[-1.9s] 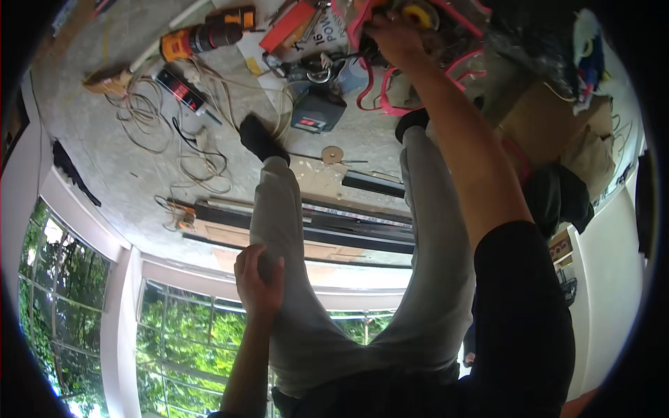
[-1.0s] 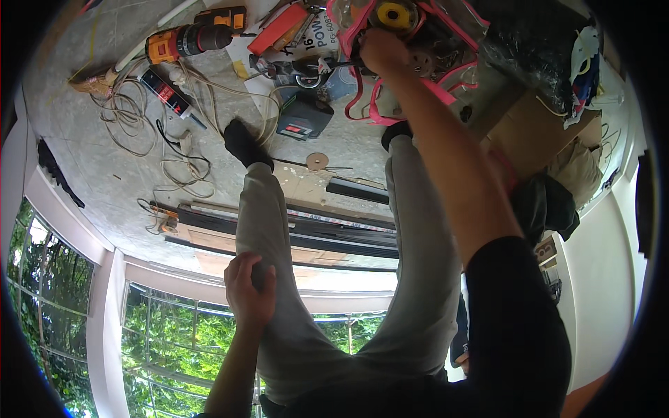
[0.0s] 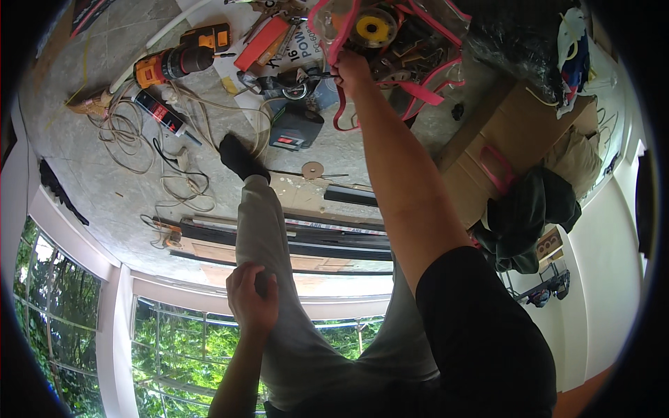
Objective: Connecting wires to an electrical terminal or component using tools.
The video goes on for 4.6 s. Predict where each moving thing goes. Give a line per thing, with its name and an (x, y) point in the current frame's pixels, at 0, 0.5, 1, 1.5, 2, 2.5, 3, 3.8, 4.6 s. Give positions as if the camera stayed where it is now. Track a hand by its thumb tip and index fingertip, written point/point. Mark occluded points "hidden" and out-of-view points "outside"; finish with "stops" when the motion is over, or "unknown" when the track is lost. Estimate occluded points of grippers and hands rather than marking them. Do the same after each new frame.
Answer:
metal caulking gun: (286, 80) (286, 80) (286, 80) (339, 61) (395, 65) (383, 100) hidden hidden hidden
right hand: (332, 52)/(331, 57) (376, 74)/(379, 81) (377, 54)/(366, 46) (419, 54)/(403, 41) (442, 76)/(436, 45) (480, 198)/(457, 179) unknown

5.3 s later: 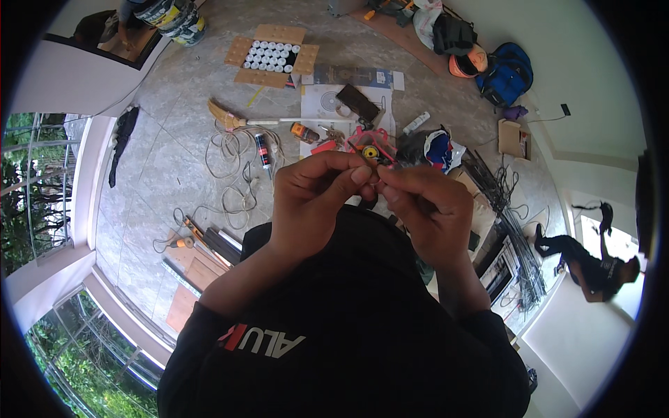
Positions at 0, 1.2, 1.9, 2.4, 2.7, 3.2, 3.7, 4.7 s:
thin metal file: (370, 167) (371, 178) (375, 176) (373, 176) (371, 178) (376, 184) (376, 190) (385, 206)
left hand: (361, 173)/(370, 164) (363, 188)/(372, 180) (368, 184)/(378, 178) (362, 180)/(370, 175) (367, 188)/(375, 182) (365, 189)/(373, 182) (368, 196)/(376, 190) (369, 209)/(378, 200)
right hand: (392, 191)/(383, 173) (396, 205)/(387, 190) (396, 197)/(390, 183) (395, 199)/(389, 186) (393, 198)/(387, 186) (399, 203)/(391, 190) (398, 206)/(392, 192) (407, 216)/(402, 207)

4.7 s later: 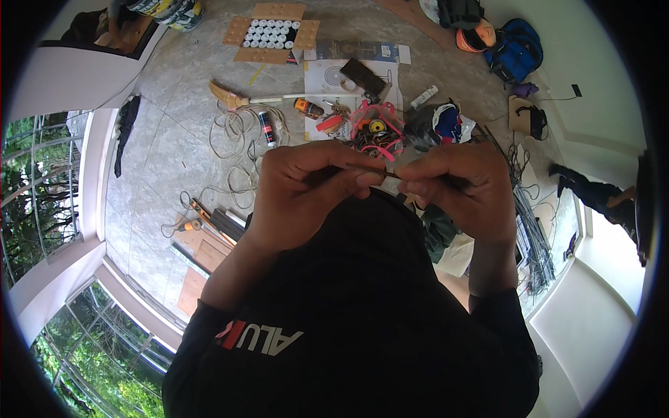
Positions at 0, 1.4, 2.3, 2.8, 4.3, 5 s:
thin metal file: (385, 173) (387, 177) (386, 185) (386, 185) (373, 167) (367, 180)
left hand: (367, 178)/(377, 167) (367, 180)/(377, 169) (366, 191)/(375, 180) (365, 190)/(376, 177) (331, 173)/(330, 155) (334, 176)/(331, 166)
right hand: (411, 185)/(404, 174) (413, 187)/(407, 175) (414, 192)/(407, 182) (413, 191)/(408, 183) (405, 181)/(392, 164) (397, 189)/(380, 169)

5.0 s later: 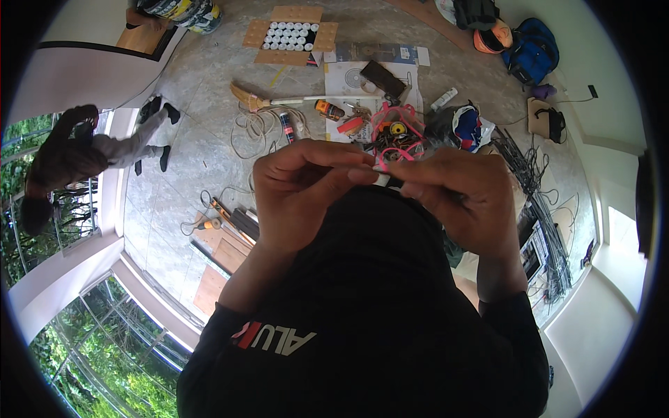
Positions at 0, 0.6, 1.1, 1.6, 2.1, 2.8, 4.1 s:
thin metal file: (385, 173) (372, 156) (362, 150) (360, 152) (364, 154) (367, 157) (370, 174)
left hand: (352, 169)/(350, 158) (338, 156)/(335, 145) (335, 153)/(338, 142) (333, 152)/(334, 147) (337, 158)/(339, 150) (342, 162)/(343, 157) (357, 177)/(359, 168)
right hand: (414, 182)/(397, 162) (399, 178)/(387, 154) (393, 177)/(380, 153) (396, 179)/(384, 154) (399, 177)/(387, 156) (404, 178)/(389, 159) (410, 188)/(396, 172)

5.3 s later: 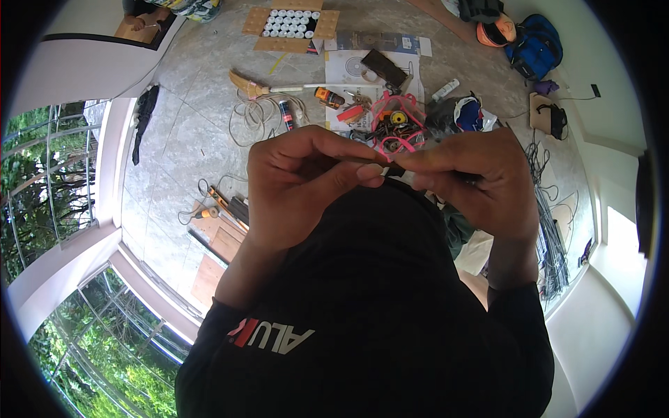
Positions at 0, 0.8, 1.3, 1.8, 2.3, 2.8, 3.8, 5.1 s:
thin metal file: (383, 163) (387, 171) (380, 175) (378, 168) (376, 166) (387, 156) (354, 139) (350, 123)
left hand: (365, 170)/(365, 155) (358, 180)/(353, 166) (358, 181)/(357, 166) (357, 177)/(355, 161) (358, 179)/(354, 160) (351, 170)/(345, 157) (333, 144)/(336, 133) (331, 126)/(334, 114)
right hand: (424, 176)/(406, 160) (426, 182)/(413, 168) (420, 182)/(406, 167) (421, 175)/(405, 162) (416, 175)/(403, 161) (429, 165)/(413, 145) (393, 164)/(375, 143) (390, 157)/(369, 128)

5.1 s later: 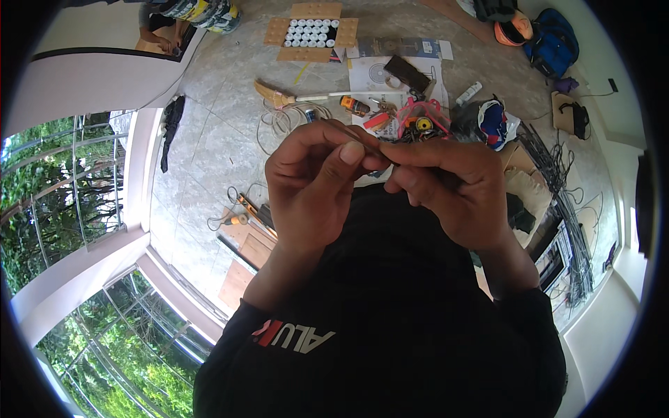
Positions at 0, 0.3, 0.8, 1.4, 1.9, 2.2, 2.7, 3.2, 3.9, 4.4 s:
thin metal file: (368, 145) (365, 140) (366, 143) (374, 145) (363, 136) (355, 130) (356, 128) (417, 114) (371, 72) (396, 84)
small metal pin: hidden hidden hidden hidden hidden hidden hidden (340, 120) (350, 134) (360, 147)
left hand: (350, 149)/(352, 138) (345, 146)/(348, 132) (347, 145)/(349, 135) (352, 147)/(356, 136) (346, 145)/(347, 129) (340, 141)/(341, 124) (340, 137)/(340, 121) (313, 120)/(313, 110) (344, 149)/(334, 135) (346, 157)/(336, 143)
right hand: (407, 176)/(386, 149) (404, 170)/(386, 145) (401, 173)/(382, 143) (401, 170)/(388, 143) (398, 171)/(385, 141) (391, 169)/(378, 140) (391, 166)/(379, 137) (420, 148)/(417, 119) (356, 129)/(355, 129) (380, 134)/(376, 137)

